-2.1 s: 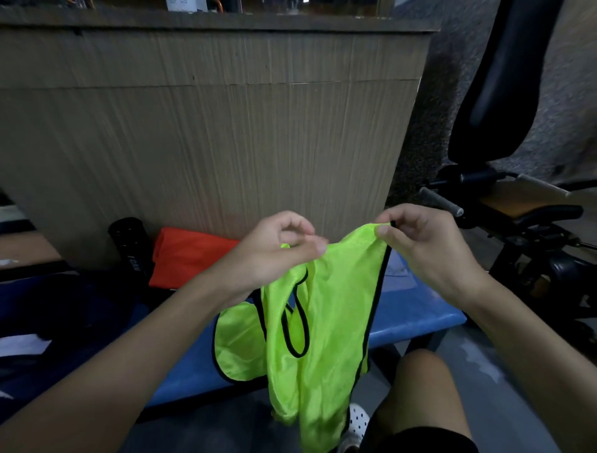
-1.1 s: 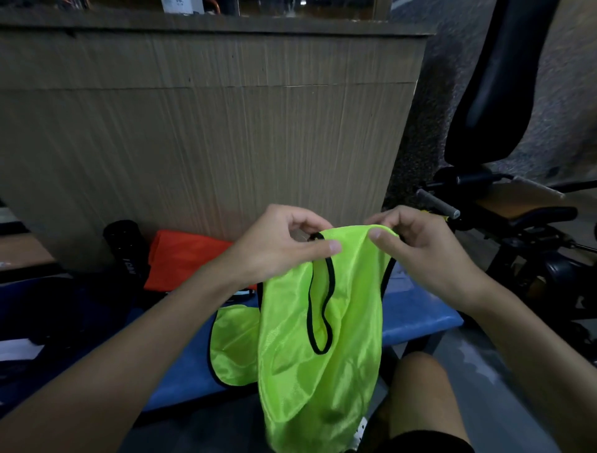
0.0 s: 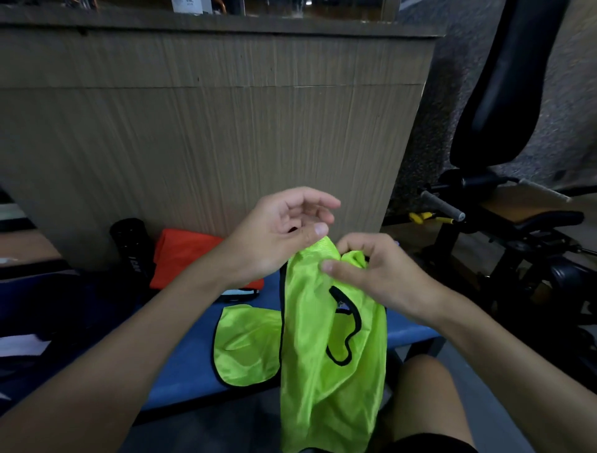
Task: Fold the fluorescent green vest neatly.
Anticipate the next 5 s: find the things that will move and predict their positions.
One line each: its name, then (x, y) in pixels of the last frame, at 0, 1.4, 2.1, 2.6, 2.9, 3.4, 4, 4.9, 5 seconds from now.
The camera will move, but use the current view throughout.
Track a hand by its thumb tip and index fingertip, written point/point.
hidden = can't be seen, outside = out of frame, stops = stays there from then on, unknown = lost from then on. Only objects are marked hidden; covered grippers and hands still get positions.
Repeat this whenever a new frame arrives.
fluorescent green vest with black trim: (322, 346) (327, 336) (321, 338) (313, 331) (313, 329) (312, 327) (407, 328) (424, 330) (401, 324)
left hand: (326, 229)/(336, 208) (291, 221)/(301, 211) (342, 254)/(339, 226) (313, 239)/(327, 229) (307, 237)/(318, 234) (303, 235)/(311, 236) (420, 201)/(428, 199) (379, 204)/(388, 202) (362, 203)/(369, 199)
right hand: (319, 263)/(331, 271) (337, 246)/(341, 233) (348, 237)/(342, 227) (347, 242)/(344, 239) (346, 242)/(352, 244) (344, 232)/(348, 235) (472, 199)/(480, 208) (452, 199)/(448, 206) (428, 205)/(423, 206)

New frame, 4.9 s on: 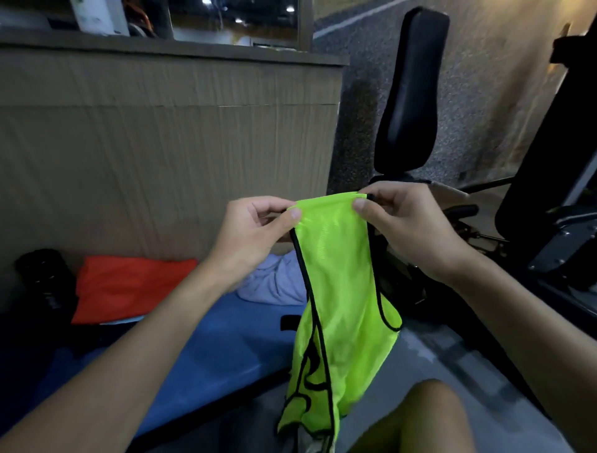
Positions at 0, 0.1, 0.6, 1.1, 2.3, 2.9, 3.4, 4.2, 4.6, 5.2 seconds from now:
fluorescent green vest with black trim: (340, 318) (321, 316) (268, 326) (269, 325) (277, 328) (265, 321) (285, 321) (283, 321) (285, 326) (282, 329)
left hand: (295, 213)/(302, 210) (280, 213)/(285, 209) (247, 241)/(239, 225) (250, 229)/(243, 211) (250, 236)/(244, 231) (245, 232)/(238, 218) (246, 224)/(260, 223) (285, 261)/(272, 241) (260, 243)/(261, 242) (253, 231)/(244, 219)
right hand: (351, 204)/(348, 210) (335, 210)/(330, 211) (285, 214)/(281, 220) (293, 219)/(288, 213) (290, 233)/(289, 233) (316, 212)/(307, 212) (289, 223)/(284, 230) (292, 214)/(289, 223) (295, 241)/(299, 244) (305, 241)/(307, 231)

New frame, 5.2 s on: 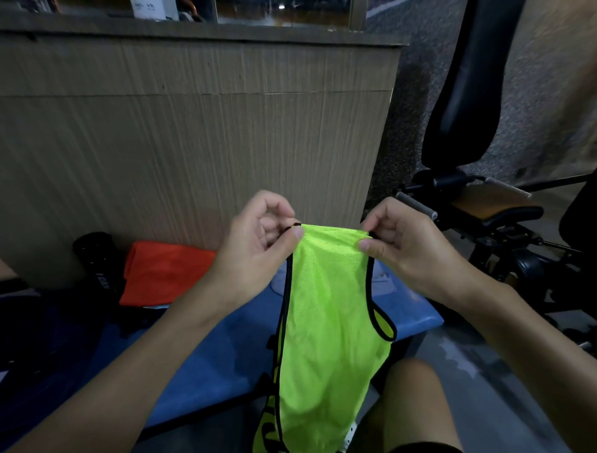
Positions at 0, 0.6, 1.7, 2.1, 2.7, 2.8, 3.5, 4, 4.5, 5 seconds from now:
fluorescent green vest with black trim: (328, 341) (323, 333) (319, 310) (270, 284) (322, 297) (330, 299) (313, 308) (311, 302) (296, 307) (288, 303)
left hand: (302, 230)/(293, 217) (322, 228)/(295, 207) (293, 284)/(289, 297) (259, 235)/(249, 244) (326, 252)/(313, 258) (330, 257)/(319, 263) (310, 269)/(307, 274) (216, 353)/(208, 341) (191, 336)/(189, 316) (205, 328)/(208, 323)
right hand: (357, 245)/(360, 234) (329, 229)/(336, 239) (369, 188)/(378, 193) (366, 205)/(378, 218) (396, 228)/(405, 236) (397, 234)/(406, 241) (347, 275)/(349, 260) (268, 343)/(265, 338) (233, 347)/(233, 348) (260, 338)/(256, 341)

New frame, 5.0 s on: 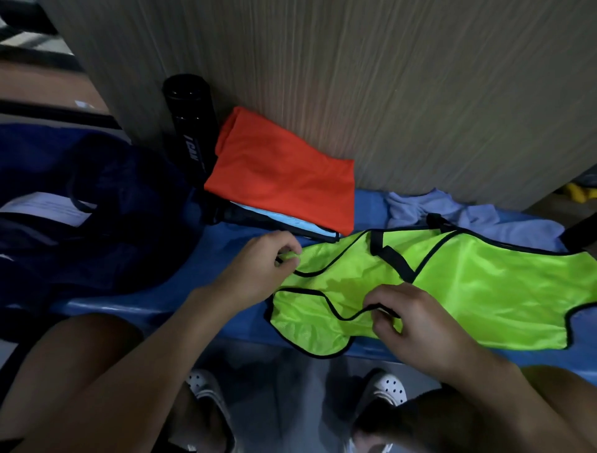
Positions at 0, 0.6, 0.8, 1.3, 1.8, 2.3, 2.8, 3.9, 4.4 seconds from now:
fluorescent green vest with black trim: (434, 282) (438, 286) (436, 288) (442, 291) (448, 293) (452, 297) (447, 297) (439, 293) (459, 297)
left hand: (296, 259)/(302, 255) (288, 266)/(293, 265) (312, 259)/(317, 255) (307, 296)/(311, 288) (308, 266)/(311, 277) (312, 260)/(317, 260) (303, 268)/(295, 272) (307, 270)/(297, 258) (333, 242)/(346, 243)
right hand: (373, 313)/(363, 311) (350, 286)/(346, 274) (337, 294)/(329, 253) (373, 284)/(366, 284) (387, 308)/(379, 297) (387, 316)/(378, 282) (376, 326)/(364, 327) (344, 300)/(338, 298) (363, 263)/(358, 256)

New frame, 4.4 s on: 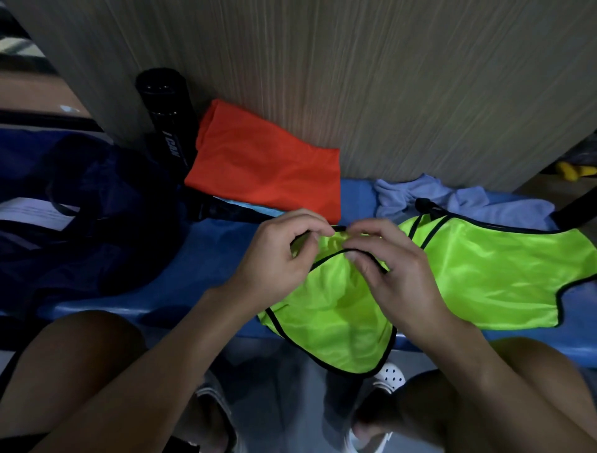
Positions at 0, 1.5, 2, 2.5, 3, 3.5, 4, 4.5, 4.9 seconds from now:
fluorescent green vest with black trim: (443, 278) (440, 282) (442, 281) (455, 283) (455, 283) (463, 281) (451, 279) (458, 275) (453, 275)
left hand: (316, 231)/(329, 231) (319, 259)/(339, 255) (326, 265)/(343, 262) (350, 278)/(355, 270) (354, 273)/(350, 262) (362, 283)/(355, 267) (313, 259)/(317, 261) (327, 270)/(318, 274) (324, 279)/(317, 281)
right hand: (347, 251)/(343, 244) (386, 331)/(385, 331) (375, 316)/(375, 318) (365, 286)/(369, 283) (367, 298)/(367, 295) (378, 277)/(376, 273) (381, 292)/(368, 282) (399, 291)/(385, 283) (404, 293)/(389, 288)

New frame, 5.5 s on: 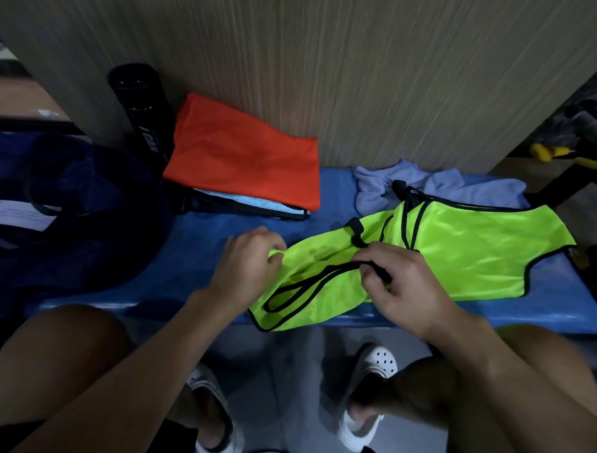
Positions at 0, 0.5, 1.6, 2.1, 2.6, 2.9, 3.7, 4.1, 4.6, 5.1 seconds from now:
fluorescent green vest with black trim: (424, 252) (418, 253) (410, 253) (410, 246) (383, 269) (356, 264) (351, 269) (342, 270) (337, 273) (333, 275)
left hand: (280, 254)/(285, 253) (267, 247)/(264, 255) (260, 238)/(253, 240) (247, 226)/(262, 214) (235, 237)/(258, 223) (257, 226)/(251, 221) (218, 246)/(224, 234) (254, 268)/(256, 231) (259, 264)/(253, 225) (266, 274)/(269, 235)
right hand: (362, 265)/(350, 261) (349, 260)/(336, 258) (341, 261)/(331, 258) (347, 246)/(335, 240) (307, 224)/(288, 233) (269, 204)/(253, 210) (311, 265)/(315, 254) (310, 264)/(310, 229) (311, 252)/(324, 234) (315, 267)/(328, 247)

